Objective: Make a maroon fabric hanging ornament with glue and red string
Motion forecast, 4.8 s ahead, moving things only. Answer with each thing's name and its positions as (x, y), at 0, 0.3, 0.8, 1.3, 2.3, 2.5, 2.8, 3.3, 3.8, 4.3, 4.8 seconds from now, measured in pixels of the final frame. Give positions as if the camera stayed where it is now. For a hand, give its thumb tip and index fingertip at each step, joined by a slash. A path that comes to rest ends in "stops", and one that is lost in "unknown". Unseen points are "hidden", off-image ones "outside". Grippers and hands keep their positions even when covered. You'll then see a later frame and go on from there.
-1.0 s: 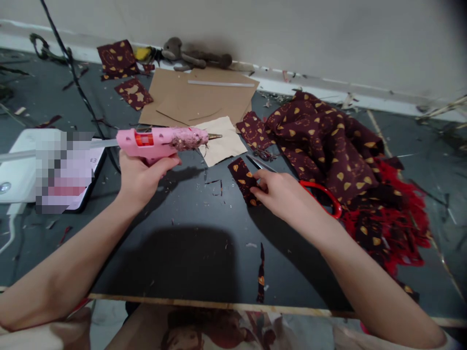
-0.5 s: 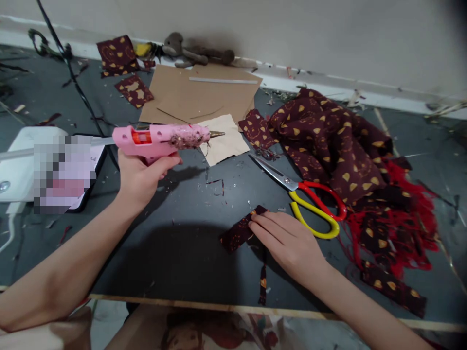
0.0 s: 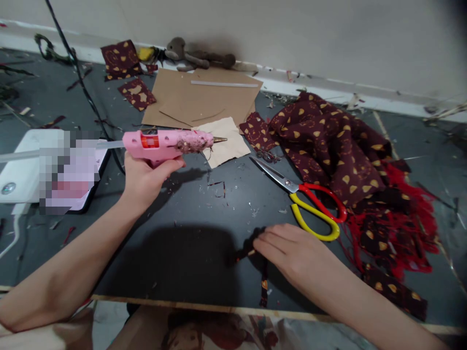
pink hot glue gun: (168, 144) (168, 144) (168, 144) (173, 147) (202, 155) (208, 153) stops
folded maroon patterned fabric strip: (248, 251) (265, 194) (273, 180) (254, 267) (283, 188) (278, 193) (270, 197) (273, 194) (256, 214) (248, 204) (247, 203)
thin maroon fabric scrap: (264, 280) (264, 280) (264, 280) (267, 293) stops
left hand: (180, 160)/(177, 160) (183, 160)/(179, 160) (182, 160)/(179, 160) (184, 162)/(182, 161) (198, 163)/(193, 162) (199, 163)/(203, 143) (234, 215)/(238, 209) (215, 191)/(213, 202) (243, 220)/(244, 216) (235, 208)/(234, 203) (228, 202)/(236, 202)
right hand: (264, 250)/(255, 255) (268, 203)/(272, 205) (283, 192)/(286, 195) (274, 261)/(265, 268) (276, 194)/(279, 186) (271, 197)/(274, 190) (259, 203)/(260, 196) (266, 199)/(268, 192) (251, 219)/(258, 211) (260, 208)/(263, 201) (261, 209)/(264, 203)

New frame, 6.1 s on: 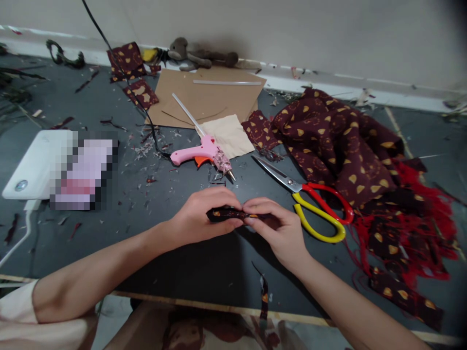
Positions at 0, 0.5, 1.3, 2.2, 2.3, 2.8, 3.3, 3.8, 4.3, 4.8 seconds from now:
folded maroon patterned fabric strip: (235, 214) (235, 215) (246, 206) (243, 211) (245, 217) (241, 234) (230, 205) (231, 199) (231, 200) (230, 210)
left hand: (243, 222)/(245, 213) (241, 219)/(242, 218) (237, 211)/(239, 209) (234, 214)/(239, 213) (234, 216)/(243, 214) (241, 223)/(234, 223) (225, 183)/(214, 189) (226, 179)/(213, 186) (226, 179)/(211, 186) (230, 188)/(214, 191)
right hand: (246, 219)/(244, 214) (245, 220)/(242, 217) (262, 206)/(252, 200) (253, 219)/(249, 219) (255, 218)/(249, 219) (253, 217)/(259, 230) (257, 204)/(258, 224) (251, 232)/(250, 218) (249, 227)/(248, 232) (242, 233)/(245, 240)

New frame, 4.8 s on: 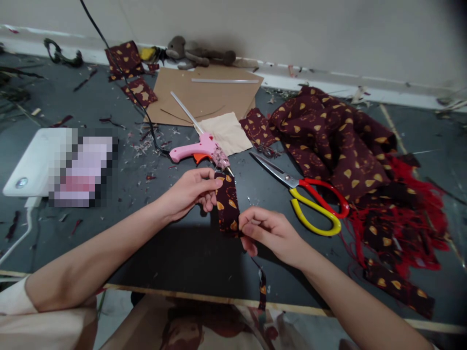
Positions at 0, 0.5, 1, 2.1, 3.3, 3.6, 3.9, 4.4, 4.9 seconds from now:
folded maroon patterned fabric strip: (228, 204) (229, 204) (228, 207) (228, 190) (246, 181) (254, 183) (277, 180) (272, 180) (271, 180)
left hand: (228, 183)/(213, 187) (227, 182)/(213, 186) (229, 186)/(215, 190) (220, 172)/(210, 175) (239, 207)/(238, 210) (231, 210)/(239, 210) (227, 190)/(219, 184) (228, 189)/(223, 178) (228, 197)/(223, 180)
right hand: (240, 226)/(243, 233) (241, 224)/(242, 231) (240, 227)/(241, 234) (236, 220)/(238, 231) (239, 215)/(237, 232) (240, 216)/(244, 236) (256, 206)/(256, 225) (251, 209)/(250, 225) (251, 210)/(252, 227)

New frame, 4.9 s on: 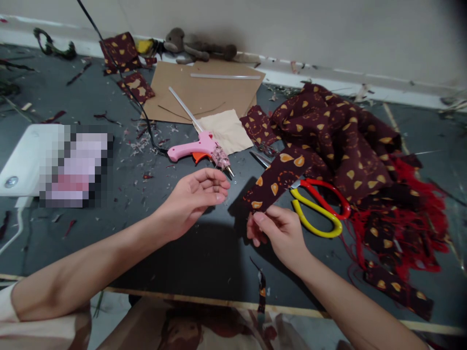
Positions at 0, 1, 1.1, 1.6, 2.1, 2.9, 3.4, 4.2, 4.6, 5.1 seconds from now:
left hand: (229, 199)/(223, 181) (228, 202)/(223, 181) (229, 203)/(224, 181) (228, 202)/(223, 181) (229, 205)/(225, 183) (225, 202)/(225, 184) (228, 201)/(222, 185) (226, 203)/(222, 184) (224, 205)/(222, 184) (228, 201)/(225, 200)

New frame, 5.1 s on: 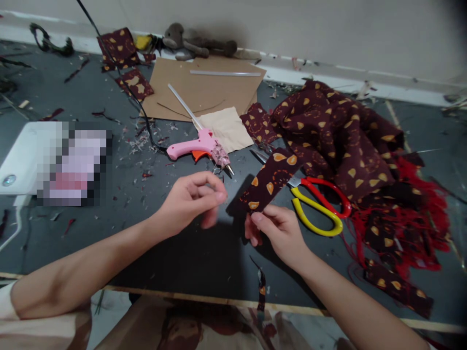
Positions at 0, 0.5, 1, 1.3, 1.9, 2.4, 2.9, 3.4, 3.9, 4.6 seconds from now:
folded maroon patterned fabric strip: (268, 182) (247, 186) (240, 195) (242, 194) (234, 197) (234, 200) (240, 197) (246, 193) (250, 203) (241, 221)
left hand: (228, 200)/(225, 199) (235, 218)/(236, 222) (235, 220)/(231, 227) (238, 216)/(235, 222) (235, 223)/(240, 231) (234, 219)/(239, 225) (229, 210)/(236, 217) (227, 201)/(228, 206) (231, 214)/(231, 217) (238, 221)/(242, 224)
right hand: (248, 213)/(249, 229) (234, 228)/(242, 245) (232, 239)/(248, 251) (235, 236)/(250, 249) (232, 234)/(237, 247) (233, 235)/(237, 250) (233, 238)/(237, 253) (234, 232)/(236, 246) (254, 207)/(246, 208) (245, 226)/(232, 222)

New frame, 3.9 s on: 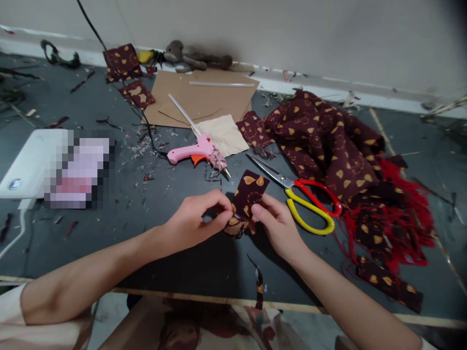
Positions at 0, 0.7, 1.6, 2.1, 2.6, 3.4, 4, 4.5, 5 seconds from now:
pink hot glue gun: (204, 149) (204, 149) (204, 149) (204, 147) (191, 128) (182, 162) (193, 173) stops
folded maroon patterned fabric strip: (246, 202) (238, 218) (233, 216) (242, 211) (274, 188) (253, 191) (254, 199) stops
cream fabric square: (223, 135) (223, 135) (223, 135) (223, 135) (223, 129) (191, 137) (198, 144) stops
left hand: (229, 212)/(229, 215) (234, 217)/(238, 220) (227, 210)/(230, 195) (198, 159)/(195, 141) (186, 143)/(182, 135) (182, 181)/(186, 178) (196, 187)/(189, 184) (198, 189)/(195, 186) (193, 189)/(187, 190)
right hand: (250, 205)/(242, 208) (242, 224)/(230, 221) (239, 219)/(230, 221) (248, 214)/(235, 211) (276, 186)/(271, 183) (262, 194)/(252, 191) (256, 203)/(245, 197) (252, 206)/(241, 199) (252, 207)/(239, 199)

